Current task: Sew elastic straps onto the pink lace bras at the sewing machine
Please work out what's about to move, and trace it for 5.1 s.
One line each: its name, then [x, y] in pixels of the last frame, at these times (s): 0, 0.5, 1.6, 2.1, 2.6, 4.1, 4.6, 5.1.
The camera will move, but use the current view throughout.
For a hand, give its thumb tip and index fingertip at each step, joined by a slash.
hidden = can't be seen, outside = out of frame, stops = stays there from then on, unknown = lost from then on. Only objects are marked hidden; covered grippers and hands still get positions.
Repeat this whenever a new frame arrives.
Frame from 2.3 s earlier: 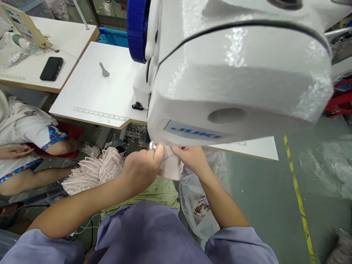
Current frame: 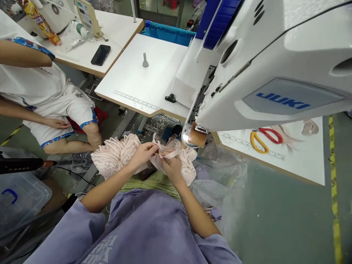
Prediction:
pink lace bra: [175, 161] [179, 159] [181, 157] [170, 158] [175, 156] [174, 156] [186, 159] [199, 175]
red and yellow scissors: [264, 139] [264, 139] [261, 134] [253, 196] [177, 166] [200, 177] [260, 140] [261, 145]
left hand: [161, 147]/[161, 151] [164, 147]/[161, 154] [158, 141]/[156, 148] [157, 139]/[159, 147] [165, 147]/[167, 155] [161, 144]/[161, 146] [172, 144]/[170, 147] [206, 155]/[195, 167]
right hand: [161, 156]/[160, 156] [165, 157]/[163, 150] [261, 135]/[260, 131] [248, 194]/[245, 186] [178, 172]/[180, 159] [201, 179]/[199, 170] [250, 142]/[250, 137] [211, 153]/[202, 154]

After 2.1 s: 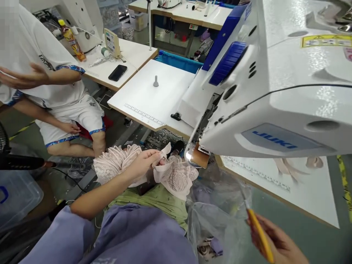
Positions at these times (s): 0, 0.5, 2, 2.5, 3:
pink lace bra: [173, 175] [178, 173] [177, 172] [188, 177] [201, 196]
red and yellow scissors: [257, 227] [179, 183] [202, 198] [263, 167] [265, 172]
left hand: [162, 153]/[163, 162] [170, 163]/[170, 171] [165, 158]/[165, 161] [176, 160]/[174, 163] [209, 176]/[198, 187]
right hand: [252, 225]/[249, 215] [179, 190]/[182, 177] [202, 200]/[201, 191] [254, 168]/[253, 163] [214, 174]/[205, 174]

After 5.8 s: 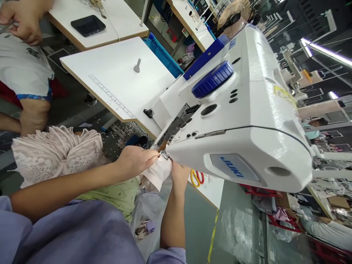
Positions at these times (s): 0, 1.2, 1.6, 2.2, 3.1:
pink lace bra: [157, 172] [142, 194] [143, 197] [141, 197] [147, 190]
pink elastic strap: hidden hidden hidden [192, 183] [157, 182]
left hand: [154, 156]/[155, 156] [152, 185]/[150, 181] [153, 182]/[151, 185] [152, 179]/[145, 177] [146, 186]/[134, 187]
right hand: [172, 157]/[168, 150] [151, 194]/[149, 196] unknown

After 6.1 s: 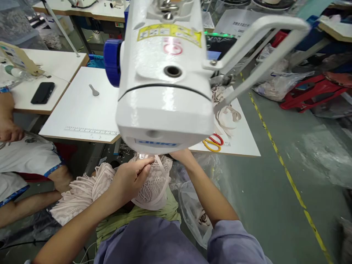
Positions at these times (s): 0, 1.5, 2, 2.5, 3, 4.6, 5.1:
pink lace bra: [152, 183] [157, 176] [165, 193] [161, 186] [161, 192] [173, 207] [173, 207]
left hand: [149, 166]/[154, 159] [144, 166]/[141, 162] [169, 197]/[169, 189] [164, 205]/[166, 189] [152, 204]/[152, 191] [149, 180]/[151, 181] [149, 172]/[149, 172]
right hand: [158, 141]/[160, 146] [158, 139]/[156, 141] [177, 180]/[174, 180] [216, 160]/[223, 148] unknown

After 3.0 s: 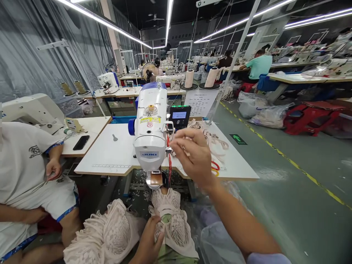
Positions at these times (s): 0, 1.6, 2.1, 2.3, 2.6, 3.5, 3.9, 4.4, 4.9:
pink lace bra: [172, 221] [170, 207] stops
black thread snips on a red cord: hidden hidden [228, 225] [221, 211] [175, 202] [170, 188] [172, 181] [164, 174] [166, 180]
left hand: [162, 231]/[163, 219] [155, 187]/[156, 187] [155, 183]/[155, 183] [154, 182]/[154, 182] [155, 182]/[154, 183] [151, 171]/[144, 179] [152, 172]/[147, 181] [153, 171]/[146, 180] [154, 181]/[153, 177]
right hand: [176, 146]/[172, 148] [184, 171]/[179, 170] [220, 203]/[219, 202] [214, 203]/[210, 205] [175, 195]/[169, 198] [166, 189]/[162, 192] [163, 181]/[164, 182] [159, 171]/[157, 170] [162, 179]/[162, 185]

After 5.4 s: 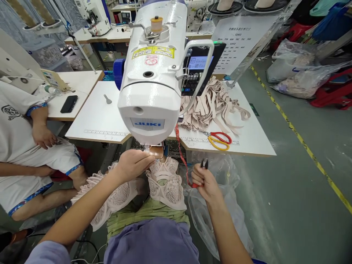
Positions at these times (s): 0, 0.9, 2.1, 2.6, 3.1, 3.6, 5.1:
black thread snips on a red cord: [203, 166] [180, 167] hidden hidden hidden hidden hidden
left hand: [152, 161]/[153, 161] [153, 153]/[153, 159] [151, 146]/[148, 156] [152, 145]/[148, 155] [153, 151]/[152, 150] [149, 191]/[150, 191] [167, 192]/[158, 201]
right hand: [195, 168]/[197, 174] [186, 162]/[181, 162] [181, 170]/[182, 167] [163, 149]/[157, 144] [158, 143]/[157, 145] unknown

